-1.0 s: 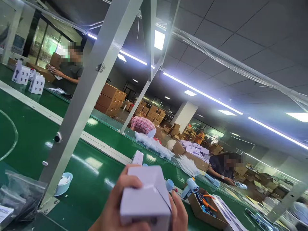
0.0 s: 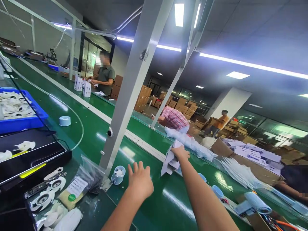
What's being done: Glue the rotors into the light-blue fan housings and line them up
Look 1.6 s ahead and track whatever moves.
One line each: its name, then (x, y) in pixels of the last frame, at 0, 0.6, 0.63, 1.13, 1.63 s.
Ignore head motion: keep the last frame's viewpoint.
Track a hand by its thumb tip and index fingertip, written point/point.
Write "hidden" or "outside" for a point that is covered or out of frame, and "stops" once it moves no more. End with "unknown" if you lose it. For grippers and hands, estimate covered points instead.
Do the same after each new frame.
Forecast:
white product box: (175, 153) (175, 154) (176, 154) (182, 154) (182, 154)
left hand: (147, 180)/(147, 172) (142, 172)/(139, 169) (141, 172)/(138, 168) (149, 172)/(146, 167) (162, 184)/(160, 178)
right hand: (176, 148)/(181, 148) (176, 153)/(182, 153) (176, 153)/(181, 153) (206, 185)/(209, 178) (203, 174)/(202, 176)

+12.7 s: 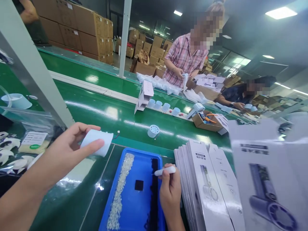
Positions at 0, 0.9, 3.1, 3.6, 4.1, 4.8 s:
light-blue fan housing: (97, 142) (103, 153) hidden hidden (133, 135) (136, 127)
small white glue bottle: (166, 171) (163, 174) hidden hidden hidden (148, 155)
left hand: (105, 138)/(98, 130) (106, 142)/(108, 146) unknown
right hand: (165, 169)/(162, 168) (217, 174)/(198, 168) (249, 204)/(216, 189) (172, 181)/(158, 183) unknown

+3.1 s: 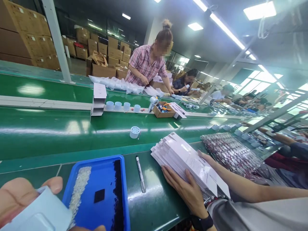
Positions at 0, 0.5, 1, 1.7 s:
light-blue fan housing: hidden hidden (80, 150) (91, 139)
right hand: (189, 168)/(168, 168) (123, 180)/(113, 190) unknown

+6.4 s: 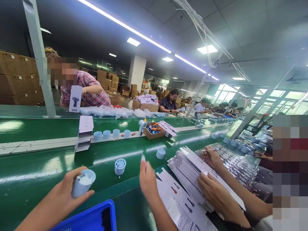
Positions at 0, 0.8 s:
light-blue fan housing: (83, 183) (124, 163)
small white glue bottle: (143, 160) (137, 165)
left hand: (91, 184)/(84, 172) (128, 172)/(128, 160)
right hand: (141, 161)/(138, 172) (134, 173)/(135, 172)

